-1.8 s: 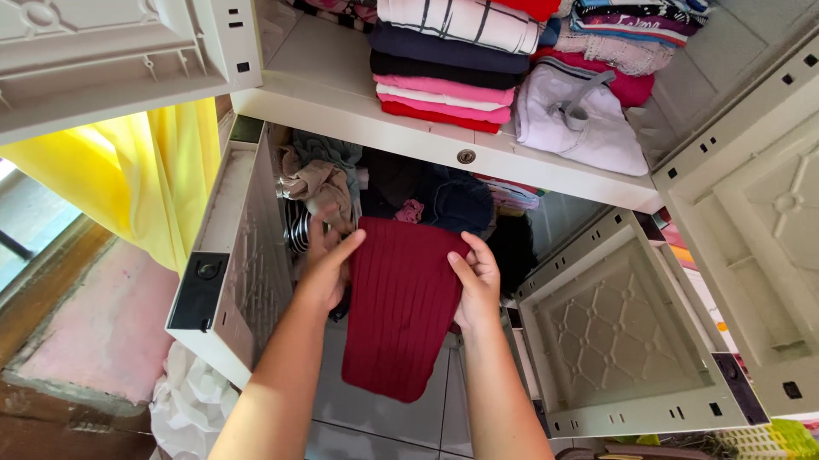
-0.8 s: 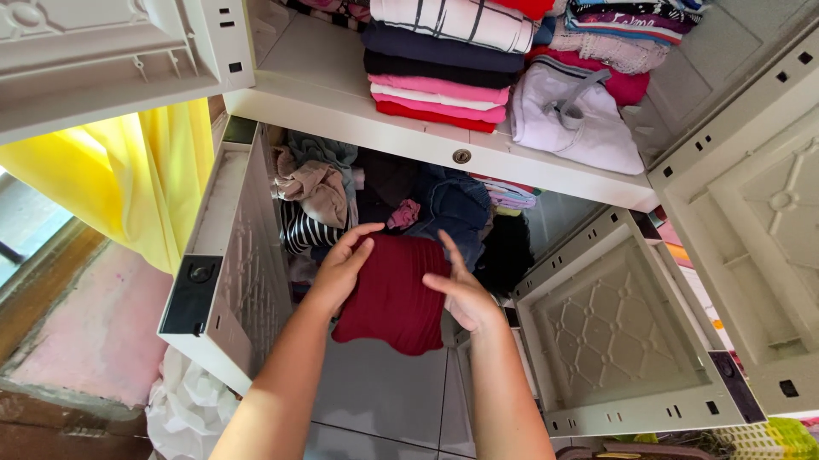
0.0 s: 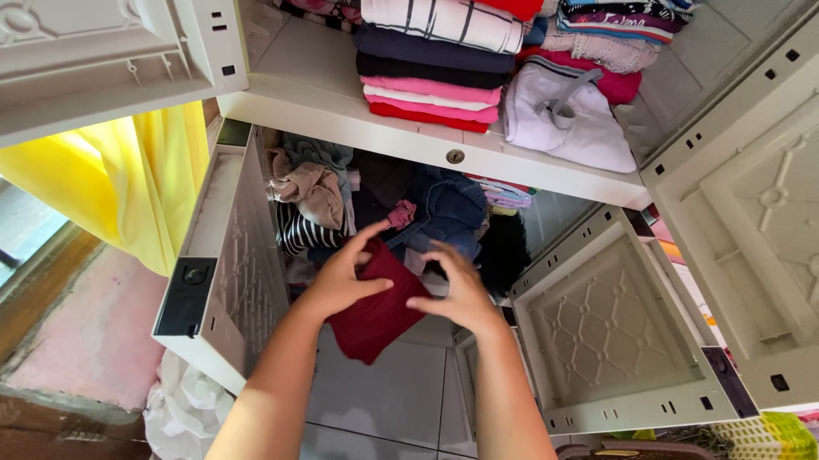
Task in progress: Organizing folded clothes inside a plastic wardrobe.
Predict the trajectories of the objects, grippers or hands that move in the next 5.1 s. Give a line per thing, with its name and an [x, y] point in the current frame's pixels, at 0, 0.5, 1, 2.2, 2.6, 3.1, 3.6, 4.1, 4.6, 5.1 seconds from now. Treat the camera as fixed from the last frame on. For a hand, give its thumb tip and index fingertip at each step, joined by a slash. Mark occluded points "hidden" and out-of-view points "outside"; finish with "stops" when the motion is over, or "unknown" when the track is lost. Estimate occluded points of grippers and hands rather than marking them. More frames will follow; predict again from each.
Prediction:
maroon ribbed garment: [377, 302] [404, 310] [360, 263] [385, 281] [380, 276] [398, 270] [410, 280] [483, 112] outside outside
left hand: [389, 286]/[387, 222] [392, 267]/[365, 221] [339, 248]/[375, 231] [338, 264]/[376, 251] [319, 252]/[359, 234] [377, 263]/[380, 252] [376, 263]/[391, 262] [431, 105]/[395, 35] outside outside
right hand: [413, 303]/[424, 257] [411, 293]/[411, 283] [377, 303]/[380, 253] [402, 270]/[425, 244] [414, 267]/[411, 251] [431, 262]/[446, 239] [450, 268]/[456, 232] [562, 99]/[584, 37] outside outside

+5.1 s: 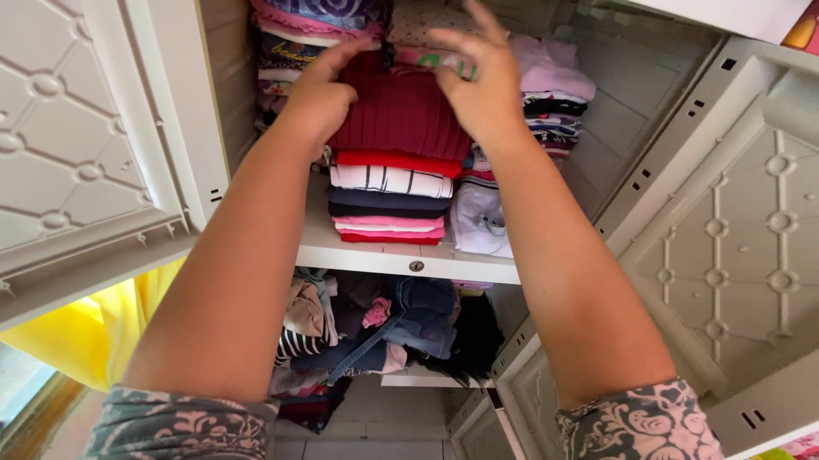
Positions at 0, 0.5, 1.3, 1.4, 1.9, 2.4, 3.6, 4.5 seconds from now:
maroon ribbed garment: [399, 112] [380, 116] [371, 115] [361, 112] [305, 108] [295, 100] [285, 83] [278, 83]
stack of folded clothes (red, checked, navy, pink): [390, 195] [390, 195] [375, 197] [369, 194] [326, 193] [314, 184] [307, 168] [284, 177]
left hand: [352, 102]/[371, 40] [334, 79]/[343, 66] [308, 140]/[306, 135] [304, 140]/[294, 137] [247, 163]/[224, 156] [296, 163]/[241, 136] [307, 168]/[251, 136] [332, 162]/[273, 134]
right hand: [437, 74]/[435, 30] [398, 96]/[403, 83] [436, 143]/[403, 157] [428, 144]/[400, 159] [378, 144]/[345, 156] [365, 143]/[333, 148] [355, 115]/[365, 85] [415, 115]/[394, 103]

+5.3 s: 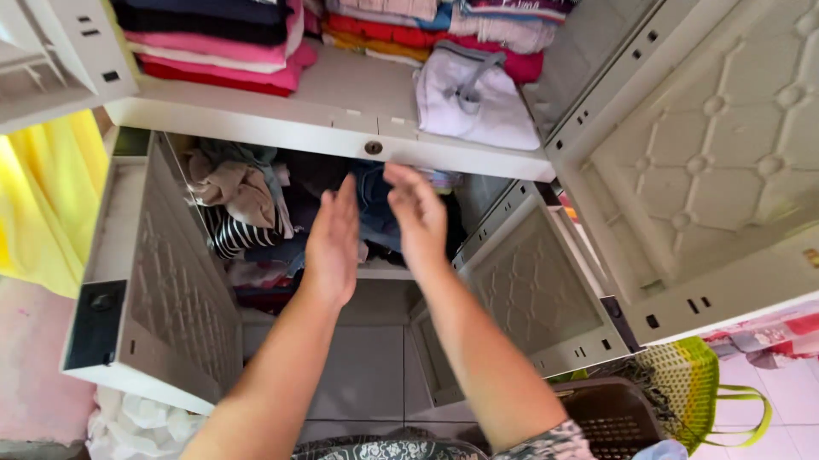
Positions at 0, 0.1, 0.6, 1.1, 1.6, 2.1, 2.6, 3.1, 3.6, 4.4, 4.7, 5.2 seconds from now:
blue denim pants with fabric belt: [376, 204] [376, 204] [376, 204] [376, 204] [376, 204] [376, 204] [359, 203] [361, 216] [374, 213] [344, 272] [325, 304] [298, 325]
left hand: [325, 195]/[350, 177] [315, 215]/[343, 195] [306, 232]/[341, 221] [312, 243]/[346, 233] [317, 246]/[352, 235] [313, 245]/[348, 234] [311, 243]/[328, 229] [310, 241]/[326, 227] [311, 240]/[324, 225] [295, 246]/[342, 229] [300, 286]/[323, 264] [291, 322]/[321, 299]
right hand: [392, 192]/[391, 167] [383, 213]/[381, 192] [381, 250]/[380, 236] [385, 245]/[386, 233] [385, 244]/[389, 235] [391, 238]/[387, 219] [412, 238]/[409, 218] [427, 238]/[411, 222] [412, 241]/[406, 223] [424, 272]/[406, 244] [397, 293]/[398, 267] [366, 304]/[362, 295]

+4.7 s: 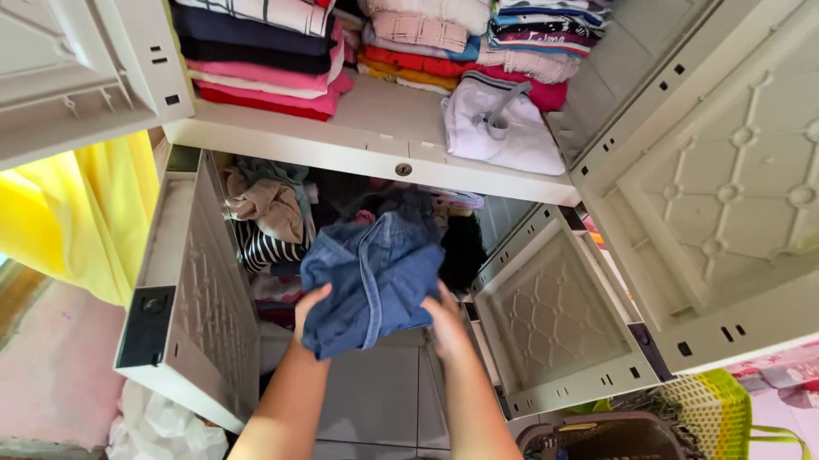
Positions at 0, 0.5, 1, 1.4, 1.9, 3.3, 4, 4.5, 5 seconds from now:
blue denim pants with fabric belt: [371, 281] [344, 306] [350, 294] [335, 294] [364, 306] [361, 314] [365, 305] [349, 319] [359, 313]
left hand: [328, 286]/[349, 267] [316, 321]/[344, 301] [307, 298]/[331, 282] [293, 280]/[313, 261] [352, 303]/[357, 280] [306, 296]/[332, 281] [320, 281]/[343, 286] [305, 289]/[333, 275] [318, 274]/[348, 280]
right hand: [418, 297]/[418, 273] [387, 307]/[383, 299] [402, 308]/[403, 286] [413, 320]/[419, 298] [389, 312]/[384, 315] [411, 283]/[406, 274] [412, 276]/[429, 253] [388, 294]/[388, 268] [393, 298]/[383, 291]

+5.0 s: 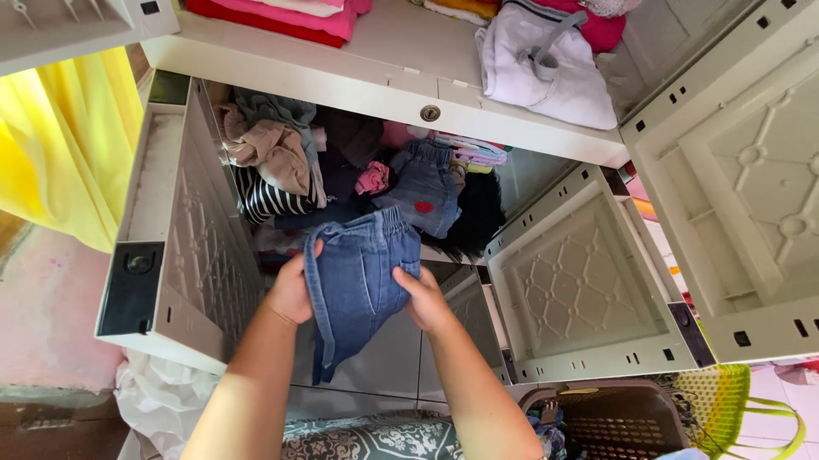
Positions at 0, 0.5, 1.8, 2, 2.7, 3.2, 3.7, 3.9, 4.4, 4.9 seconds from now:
blue denim pants with fabric belt: [360, 284] [376, 290] [355, 283] [343, 273] [337, 260] [335, 275] [324, 267] [332, 274] [370, 278] [372, 296]
left hand: [317, 243]/[349, 249] [310, 233]/[355, 251] [317, 251]/[341, 248] [289, 244]/[309, 234] [293, 246]/[322, 232] [281, 242]/[307, 230] [232, 235]/[257, 214] [274, 241]/[293, 225] [347, 284]/[367, 265] [330, 239]/[362, 249]
right hand: [396, 270]/[386, 261] [421, 247]/[394, 250] [403, 300]/[390, 277] [383, 337]/[368, 303] [393, 328]/[395, 289] [377, 331]/[369, 315] [421, 327]/[405, 316] [413, 351]/[407, 343] [410, 296]/[399, 272] [401, 287]/[397, 275]

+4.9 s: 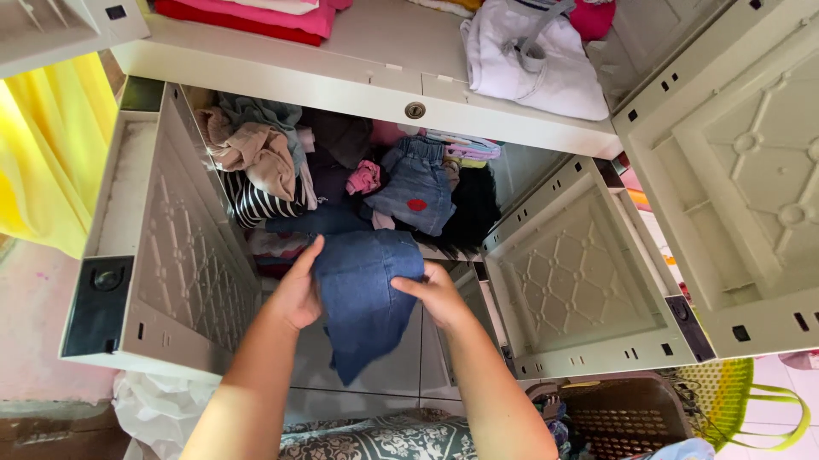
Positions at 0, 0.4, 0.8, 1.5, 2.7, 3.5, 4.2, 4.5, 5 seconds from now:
blue denim pants with fabric belt: [366, 294] [368, 270] [386, 278] [366, 277] [358, 277] [355, 279] [359, 285] stops
left hand: [321, 238]/[354, 247] [342, 266]/[346, 251] [310, 252]/[325, 274] [303, 235]/[354, 247] [346, 262]/[328, 216] [327, 254]/[320, 209] [337, 252]/[324, 209] [335, 248]/[322, 207] [328, 246]/[360, 258]
right hand: [395, 284]/[390, 271] [392, 274]/[400, 255] [427, 259]/[425, 241] [392, 279]/[392, 259] [392, 270]/[394, 258] [411, 278]/[404, 268] [401, 269]/[413, 260] [421, 263]/[397, 246] [403, 269]/[394, 251]

